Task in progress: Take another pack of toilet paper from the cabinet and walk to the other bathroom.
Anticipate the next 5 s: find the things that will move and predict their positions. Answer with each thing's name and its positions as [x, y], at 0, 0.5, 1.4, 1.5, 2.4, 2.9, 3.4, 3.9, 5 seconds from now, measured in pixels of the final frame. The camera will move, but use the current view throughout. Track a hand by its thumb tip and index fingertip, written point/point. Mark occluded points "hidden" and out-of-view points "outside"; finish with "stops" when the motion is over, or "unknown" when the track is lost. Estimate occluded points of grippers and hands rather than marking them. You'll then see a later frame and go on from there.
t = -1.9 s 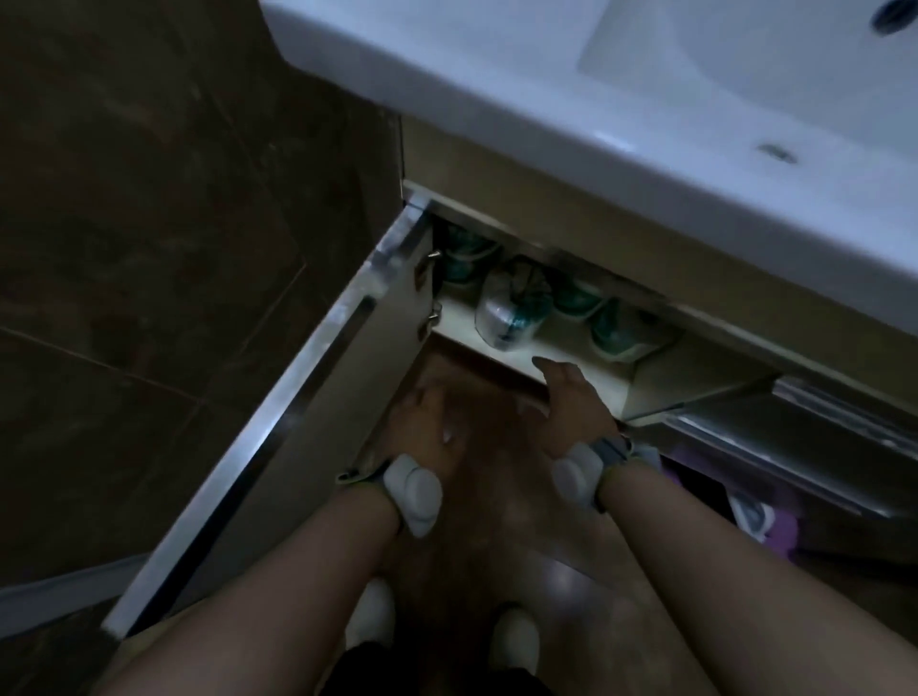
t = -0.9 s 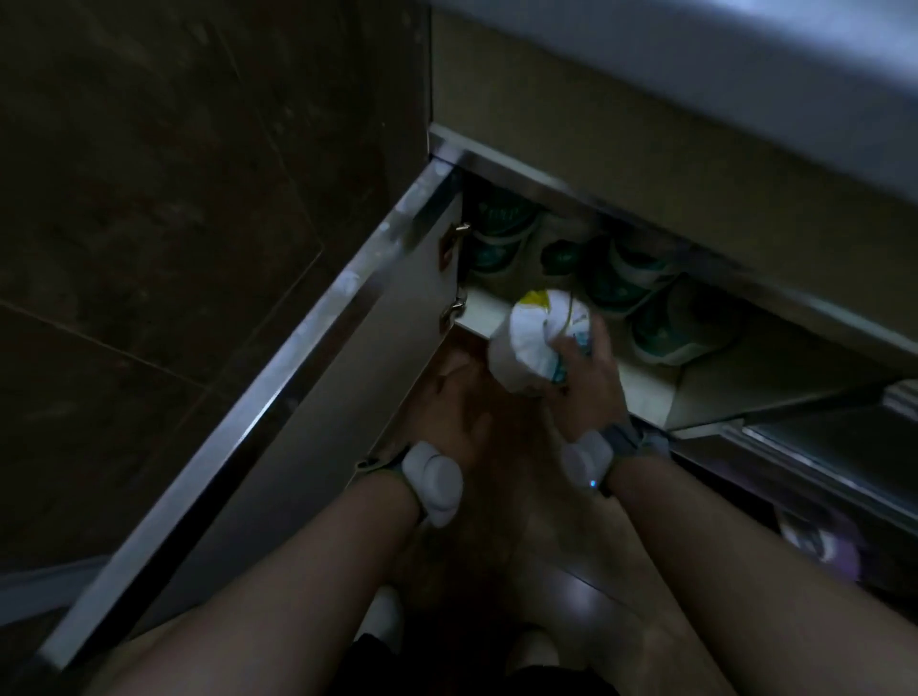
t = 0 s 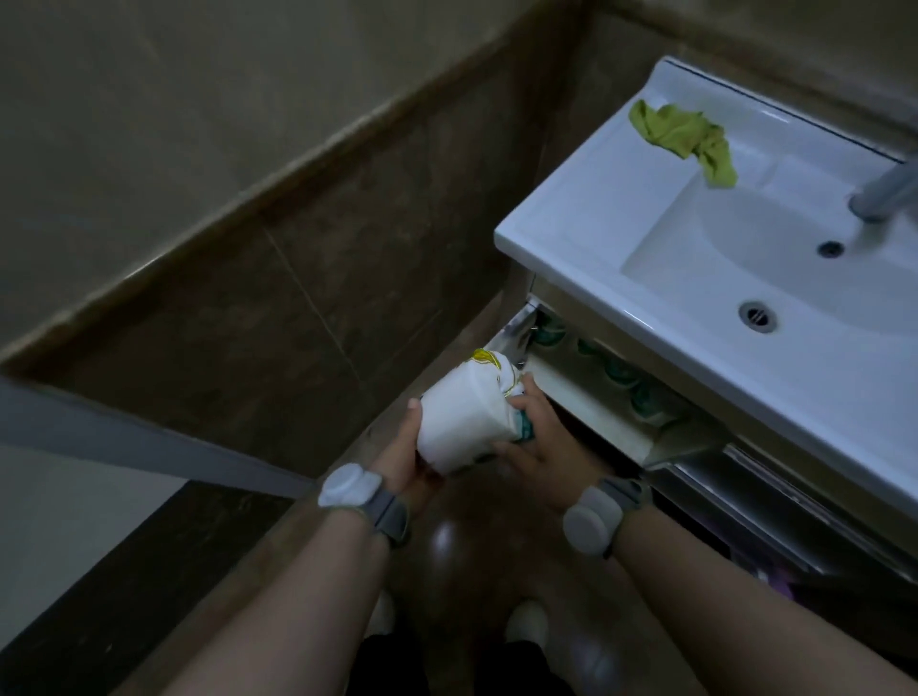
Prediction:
white toilet paper roll: [469, 413] [311, 434] [382, 493] [416, 500] [561, 508] [429, 598] outside outside outside
green and white plastic wrapper: [475, 409] [303, 430] [375, 488] [409, 495] [553, 499] [431, 590] outside outside outside
cabinet door with metal trim: [514, 333] [447, 388] [508, 413] [524, 415] [584, 392] [584, 392] [584, 392] [584, 392] hidden
left hand: [421, 401]/[445, 414] [290, 414]/[279, 426] [377, 479]/[347, 472] [411, 488]/[380, 477] [533, 485]/[502, 486] [349, 614]/[392, 551] outside outside outside
right hand: [487, 443]/[495, 404] [366, 477]/[385, 421] [461, 539]/[457, 511] [495, 547]/[497, 520] [610, 542]/[605, 537] [489, 643]/[507, 620] outside outside outside

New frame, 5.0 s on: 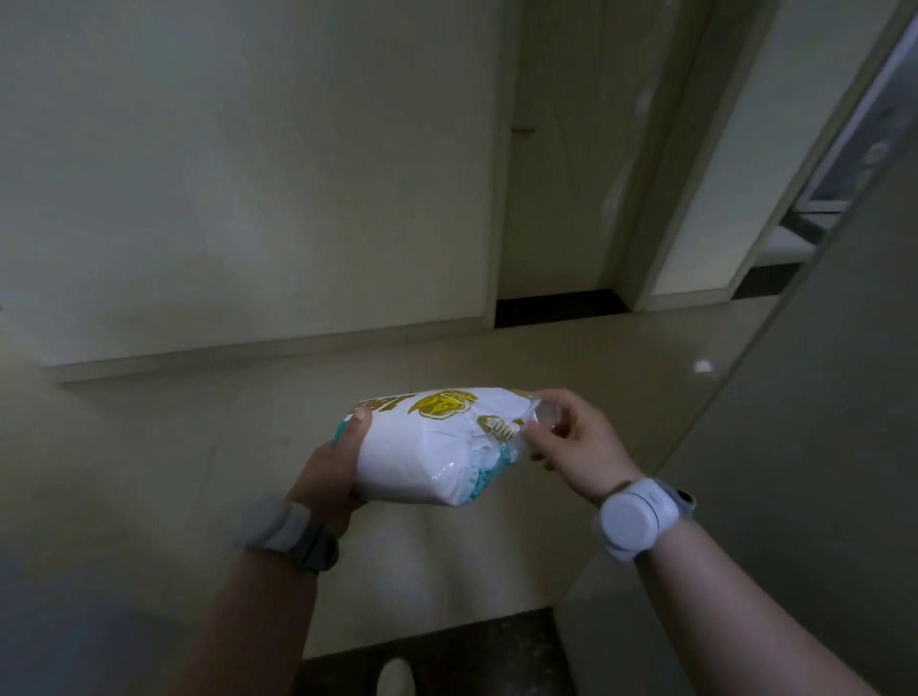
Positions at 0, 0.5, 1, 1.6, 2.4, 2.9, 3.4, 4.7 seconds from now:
white toilet paper roll: [419, 448] [429, 333] [487, 249] [568, 186] [733, 183] [785, 179] [864, 154] outside
green and white plastic wrapper: [445, 442] [446, 322] [502, 233] [574, 185] [738, 184] [790, 182] [866, 158] outside
left hand: [359, 407]/[374, 425] [396, 295]/[402, 327] [450, 214]/[452, 241] [546, 162]/[543, 193] [724, 173]/[718, 168] [786, 187]/[786, 170] [864, 167]/[891, 135] outside
right hand: [522, 423]/[523, 411] [487, 323]/[491, 300] [550, 242]/[556, 244] [582, 189]/[600, 180] [790, 189]/[778, 195] [830, 173]/[851, 160] [859, 169]/[876, 159] outside

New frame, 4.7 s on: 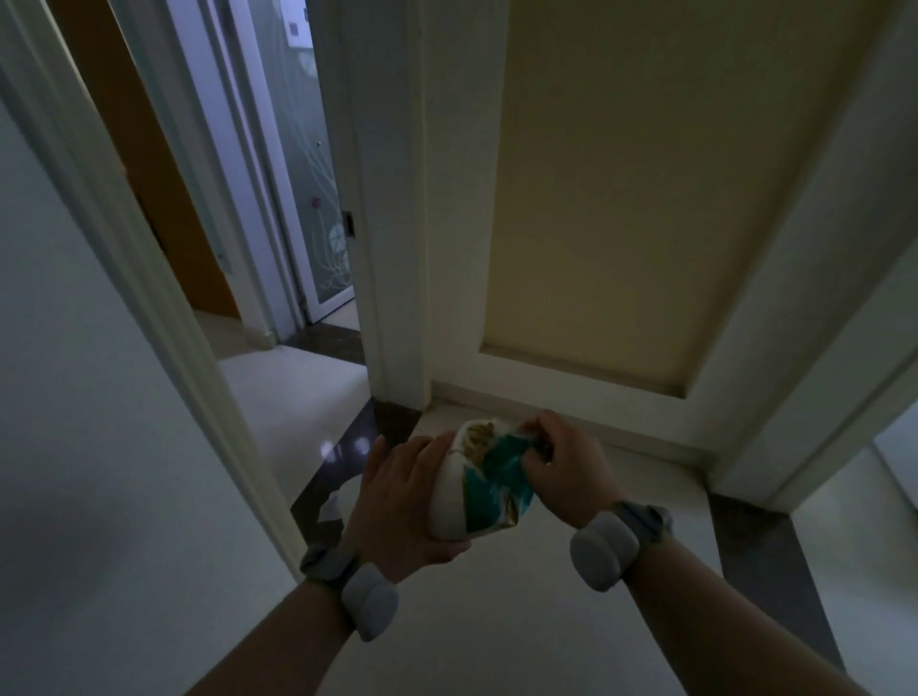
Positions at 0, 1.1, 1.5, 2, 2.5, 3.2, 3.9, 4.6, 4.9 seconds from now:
white toilet paper roll: [459, 481] [420, 290] [348, 257] [323, 246] [295, 218] [203, 215] [227, 169] [271, 146] [287, 141]
green and white plastic wrapper: [483, 476] [435, 277] [361, 241] [336, 233] [305, 200] [209, 204] [229, 173] [269, 151] [286, 143]
left hand: [471, 551]/[450, 438] [434, 317]/[404, 267] [366, 281]/[332, 242] [338, 267]/[309, 229] [311, 232]/[281, 203] [223, 217]/[185, 205] [213, 155]/[226, 176] [262, 140]/[269, 153] [276, 141]/[279, 140]
right hand: [521, 447]/[519, 441] [450, 268]/[449, 258] [382, 243]/[385, 232] [343, 230]/[341, 228] [310, 185]/[309, 176] [233, 173]/[232, 166] [231, 160]/[232, 169] [271, 137]/[276, 138] [280, 123]/[297, 138]

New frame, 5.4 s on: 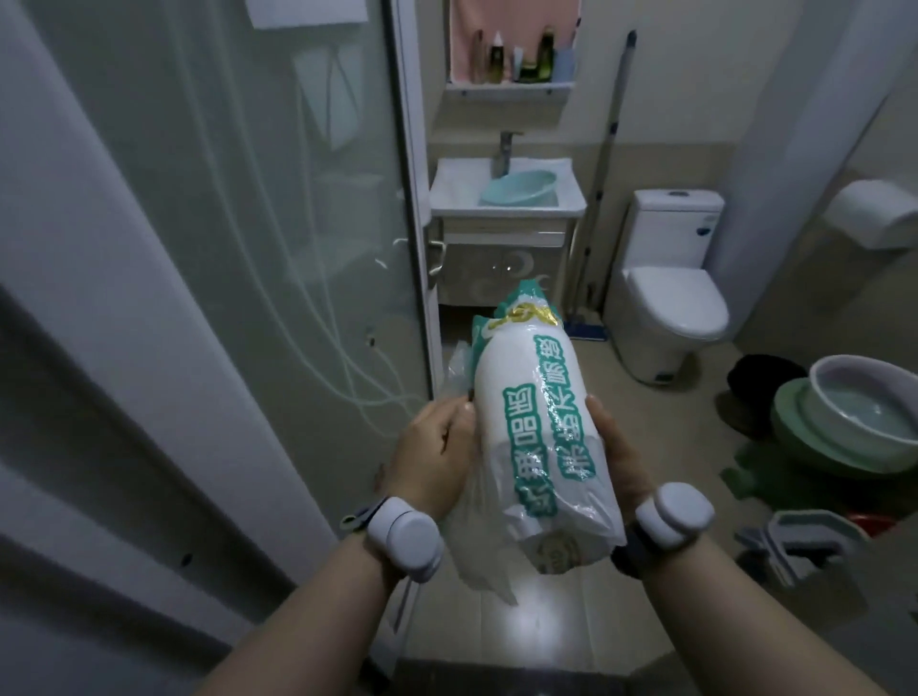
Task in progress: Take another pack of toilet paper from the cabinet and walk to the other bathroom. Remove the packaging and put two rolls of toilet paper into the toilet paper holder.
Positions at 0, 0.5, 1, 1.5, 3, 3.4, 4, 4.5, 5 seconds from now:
white toilet paper roll: [535, 416] [576, 312] [571, 256] [626, 238] [714, 178] [755, 164] [790, 155] [816, 137] [848, 171]
green and white plastic wrapper: [538, 431] [583, 322] [576, 261] [624, 237] [737, 172] [775, 208] [798, 184] [802, 169] [822, 194]
left hand: [469, 403]/[490, 412] [547, 308]/[552, 335] [554, 244]/[563, 267] [601, 220]/[617, 236] [714, 159]/[711, 188] [760, 144]/[739, 166] [794, 138]/[764, 155] [806, 126]/[806, 134] [837, 159]/[839, 169]
right hand: [577, 401]/[512, 411] [609, 291]/[562, 307] [600, 257]/[595, 236] [628, 228]/[645, 215] [741, 170]/[750, 159] [821, 176]/[812, 189] [811, 155]/[805, 173] [812, 151]/[816, 146] [846, 177]/[848, 176]

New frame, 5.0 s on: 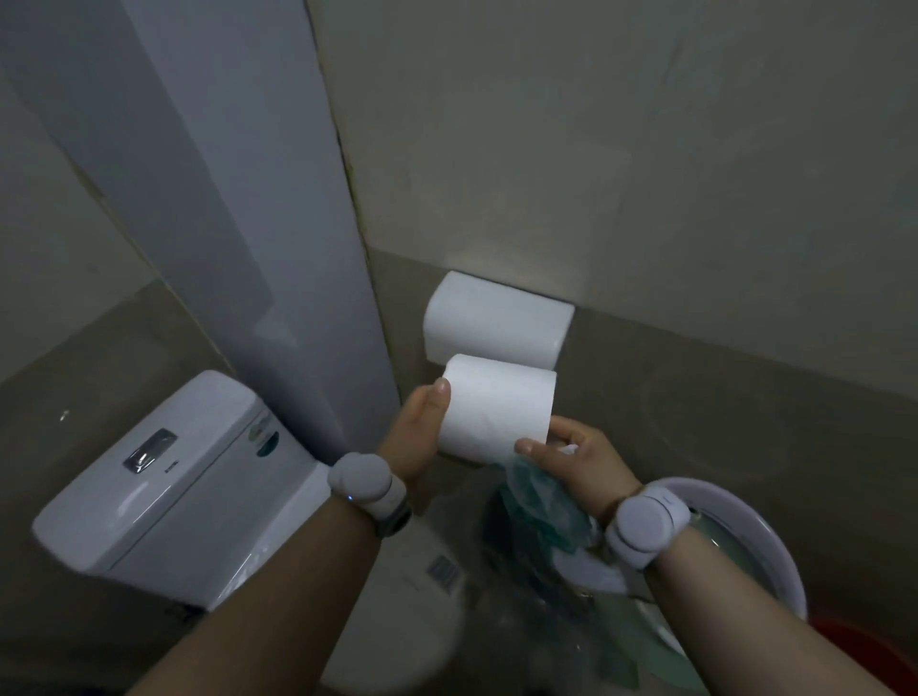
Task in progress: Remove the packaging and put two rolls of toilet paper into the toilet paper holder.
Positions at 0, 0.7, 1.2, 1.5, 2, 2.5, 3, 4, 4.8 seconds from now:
white toilet paper roll: [496, 410] [653, 385] [662, 348] [660, 333] [614, 334] [560, 306] [500, 330] [498, 326] [494, 320]
green and white plastic wrapper: [534, 538] [665, 489] [667, 451] [663, 432] [629, 434] [590, 397] [541, 410] [579, 458] [555, 514]
white toilet paper holder cover: [498, 323] [486, 324] [488, 324] [492, 326] [471, 345] [474, 395] [488, 408] [488, 408] [487, 368]
left hand: [444, 382]/[461, 392] [576, 333]/[558, 296] [572, 351]/[553, 310] [556, 362]/[552, 318] [528, 382]/[523, 331] [484, 411]/[484, 412] [480, 321]/[473, 331] [494, 337]/[464, 310] [484, 363]/[451, 324]
right hand: [519, 444]/[515, 431] [671, 416]/[666, 404] [672, 375]/[672, 365] [668, 359]/[670, 353] [629, 355]/[627, 349] [584, 314]/[579, 330] [524, 341]/[520, 346] [569, 409]/[556, 398] [543, 467]/[553, 450]

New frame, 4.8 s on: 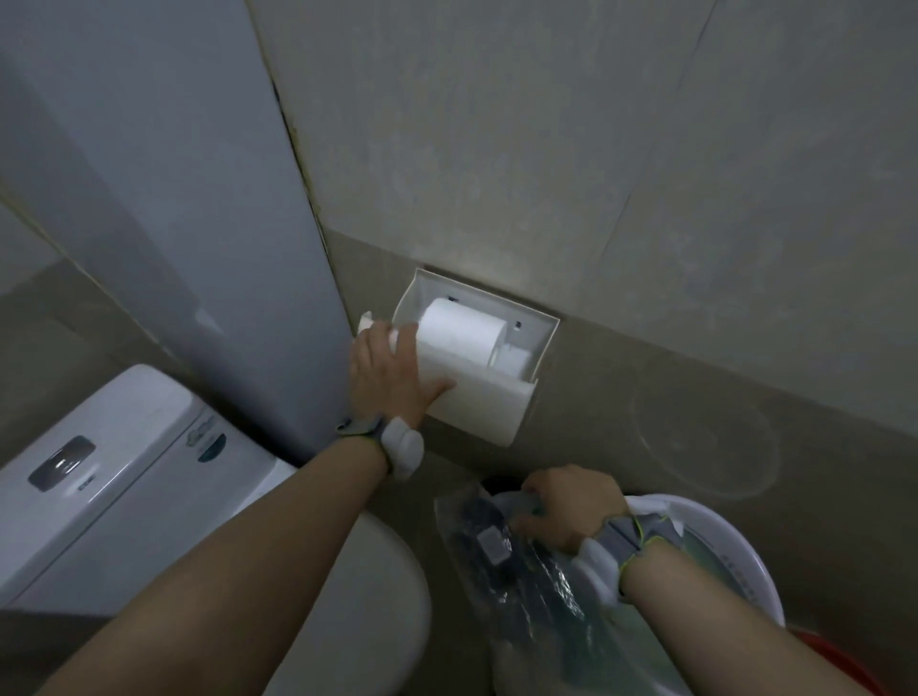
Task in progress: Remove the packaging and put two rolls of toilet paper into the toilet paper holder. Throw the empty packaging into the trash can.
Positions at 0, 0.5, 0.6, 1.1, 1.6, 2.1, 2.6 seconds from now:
green and white plastic wrapper: [519, 574] [550, 484] [550, 475] [505, 419] [418, 408] [383, 516] [441, 503]
white toilet paper holder cover: [452, 387] [473, 338] stops
left hand: [447, 384]/[410, 335] [484, 337]/[467, 305] [484, 334]/[465, 304] [500, 419]/[498, 403] [394, 398]/[388, 373] [366, 479]/[377, 448] [459, 506]/[434, 446]
right hand: [509, 518]/[523, 491] [532, 429]/[535, 392] [537, 424]/[537, 386] [530, 426]/[495, 374] [414, 467]/[400, 364] [390, 525]/[388, 464] [445, 531]/[437, 486]

